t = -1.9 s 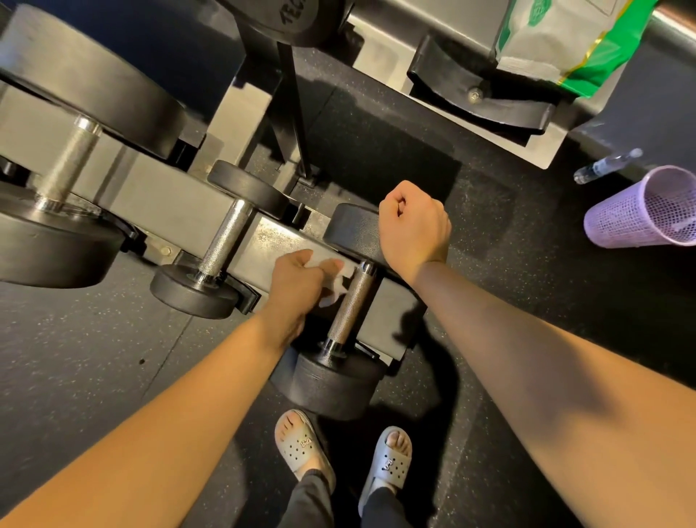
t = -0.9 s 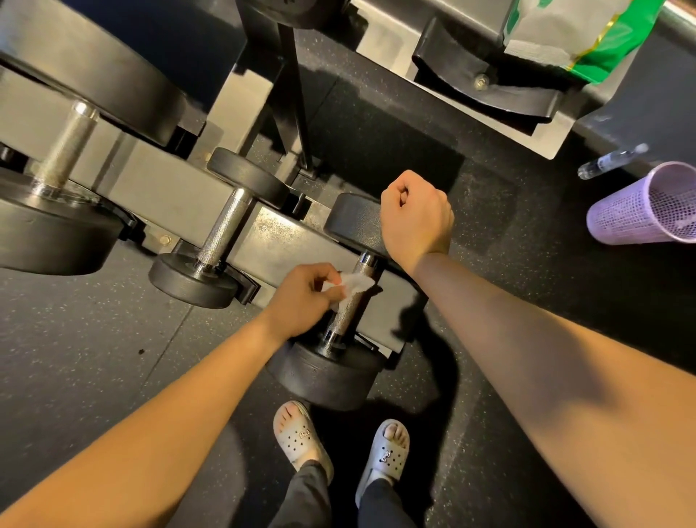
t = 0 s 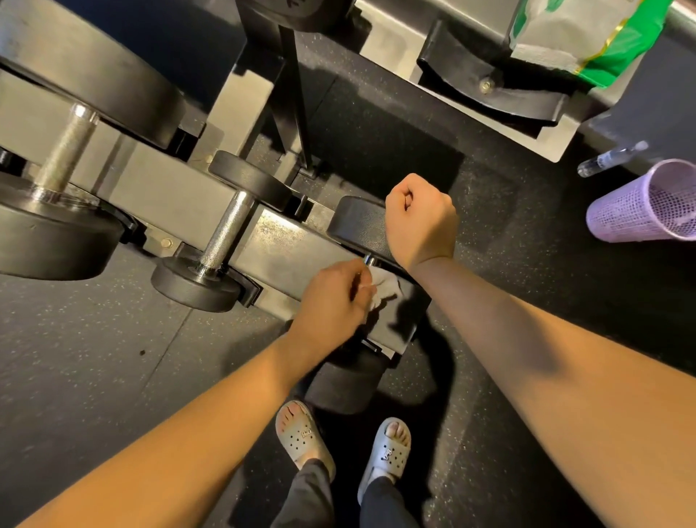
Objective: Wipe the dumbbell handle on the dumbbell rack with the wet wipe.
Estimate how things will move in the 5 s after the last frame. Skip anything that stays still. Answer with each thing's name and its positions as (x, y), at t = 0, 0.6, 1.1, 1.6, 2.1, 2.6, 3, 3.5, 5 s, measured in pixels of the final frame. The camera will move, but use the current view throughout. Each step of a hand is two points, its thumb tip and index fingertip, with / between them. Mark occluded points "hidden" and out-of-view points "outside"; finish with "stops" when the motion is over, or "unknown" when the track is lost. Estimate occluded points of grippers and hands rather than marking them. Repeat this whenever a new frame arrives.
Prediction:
white wet wipe: (383, 286) (380, 292) (371, 319) (389, 284) (386, 291) (382, 284) (378, 292) (350, 342) (355, 336)
left hand: (370, 284)/(367, 286) (365, 294)/(363, 298) (349, 315)/(350, 329) (302, 325)/(304, 314) (307, 338)/(317, 329) (310, 336)/(318, 334) (312, 338)/(319, 336) (311, 341)/(317, 334) (314, 344)/(318, 333)
right hand: (406, 191)/(393, 209) (402, 190)/(393, 205) (397, 301)/(397, 301) (390, 280)/(396, 278) (383, 287)/(383, 292) (386, 287)/(387, 284) (380, 299)/(389, 298) (352, 338)/(357, 356) (366, 334)/(361, 343)

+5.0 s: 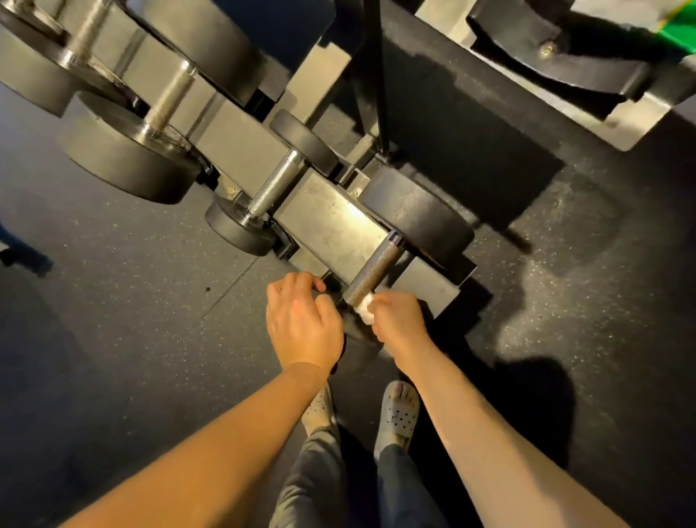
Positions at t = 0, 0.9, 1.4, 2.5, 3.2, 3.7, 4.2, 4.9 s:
white wet wipe: (365, 308) (392, 253) (397, 267) hidden (401, 270) (365, 309) (363, 311) (393, 256)
left hand: (316, 297)/(325, 291) (317, 297)/(321, 286) (317, 300)/(320, 284) (308, 295)/(311, 284) (316, 299)/(315, 288) stops
right hand: (377, 309)/(369, 316) (396, 255)/(405, 257) (394, 280)/(392, 268) (359, 258)/(351, 252) (402, 274)/(403, 265) (381, 296)/(372, 292) (369, 304)/(360, 309) (405, 256)/(404, 252)

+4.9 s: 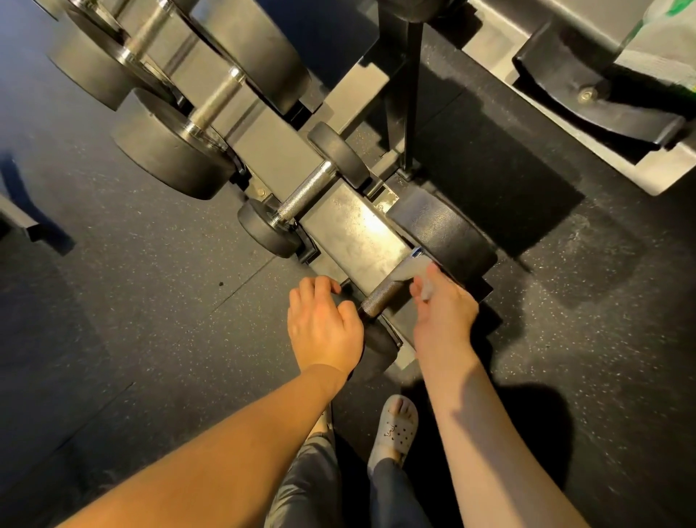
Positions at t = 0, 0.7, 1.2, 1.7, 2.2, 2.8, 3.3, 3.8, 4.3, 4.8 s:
white wet wipe: (414, 271) (353, 286) (263, 209) (273, 218) (280, 218) (286, 222) (281, 215) (299, 201) (269, 199) (317, 182)
left hand: (339, 305)/(339, 296) (329, 285)/(337, 287) (242, 195)/(256, 200) (241, 208)/(257, 200) stops
right hand: (427, 272)/(426, 269) (357, 275)/(359, 277) (265, 202)/(264, 202) (275, 210)/(275, 212) (294, 217)/(286, 217) (277, 213)/(284, 217) (270, 210)/(284, 213) (311, 183)/(309, 182) (282, 215)/(276, 214) (327, 170)/(322, 156)

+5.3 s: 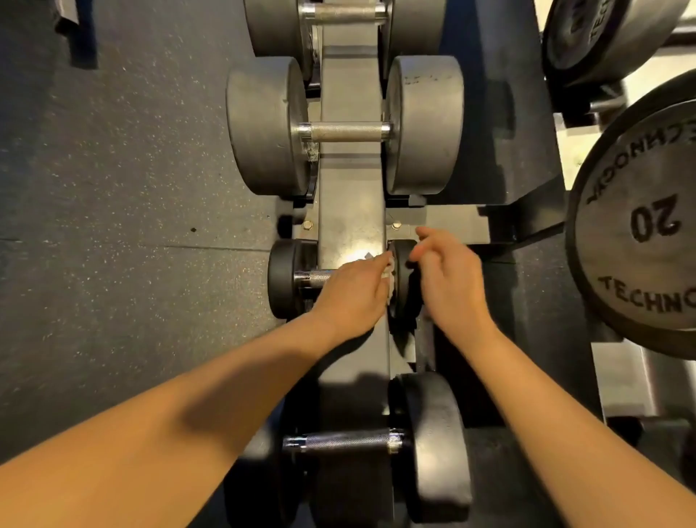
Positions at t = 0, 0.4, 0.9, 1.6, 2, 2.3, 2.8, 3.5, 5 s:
white wet wipe: (384, 272) (377, 291) (385, 273) (367, 274) (362, 272) (366, 278) (370, 281) (367, 293) (360, 295)
left hand: (385, 275)/(392, 265) (381, 264)/(378, 280) (383, 282)/(384, 280) (350, 282)/(358, 269) (377, 287)/(384, 295) (379, 302)/(377, 292) (376, 292)/(375, 304) (378, 296)/(379, 298) (363, 303)/(374, 296)
right hand: (427, 252)/(407, 256) (414, 230)/(400, 239) (412, 231)/(400, 239) stops

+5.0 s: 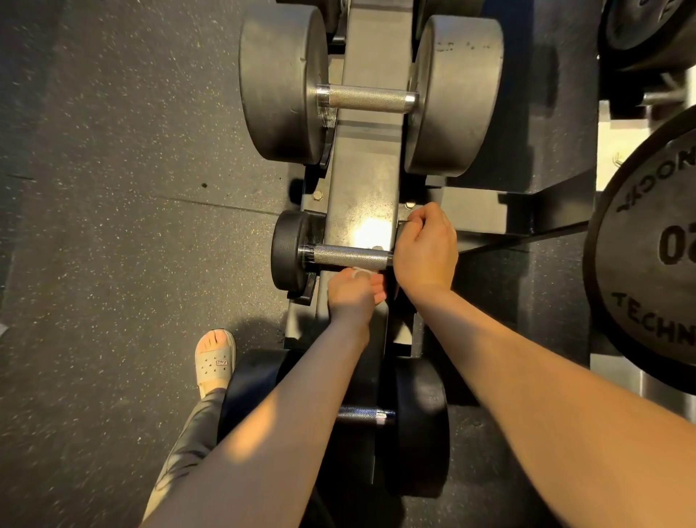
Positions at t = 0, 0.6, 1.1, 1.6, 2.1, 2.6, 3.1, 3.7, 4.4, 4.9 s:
white wet wipe: (363, 274) (377, 261) (393, 238) (387, 241) (380, 244) (327, 206) (309, 243) (312, 250) (346, 213) (326, 134)
left hand: (366, 283)/(378, 277) (378, 266)/(379, 281) (396, 243)/(386, 260) (382, 269)/(386, 267) (378, 245)/(361, 259) (327, 194)/(306, 201) (310, 268)/(323, 231) (302, 288)/(302, 203) (270, 248)/(296, 194) outside
right hand: (418, 218)/(408, 223) (421, 217)/(410, 222) (423, 218)/(410, 221) (425, 223)/(410, 222) (424, 223)/(409, 225) (424, 217)/(411, 223) (312, 241)/(308, 229) (321, 289)/(314, 273) (344, 213)/(347, 215) (323, 129)/(320, 121)

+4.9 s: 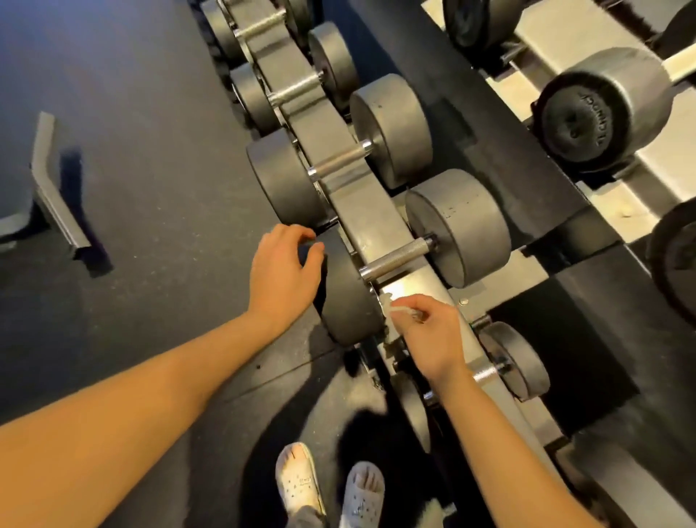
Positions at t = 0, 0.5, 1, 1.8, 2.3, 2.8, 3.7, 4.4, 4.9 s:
white wet wipe: (400, 314) (364, 270) (358, 261) (351, 254) (398, 270) (412, 261) (419, 250) (417, 266) (372, 280)
left hand: (317, 245)/(314, 240) (318, 230)/(323, 226) stops
right hand: (394, 310)/(390, 307) (372, 275)/(364, 278) (364, 262)/(368, 270) (361, 257)/(354, 257) (397, 266)/(401, 265) (414, 260)/(413, 255) (424, 249)/(418, 257) (416, 270)/(412, 266) (389, 284)/(384, 284)

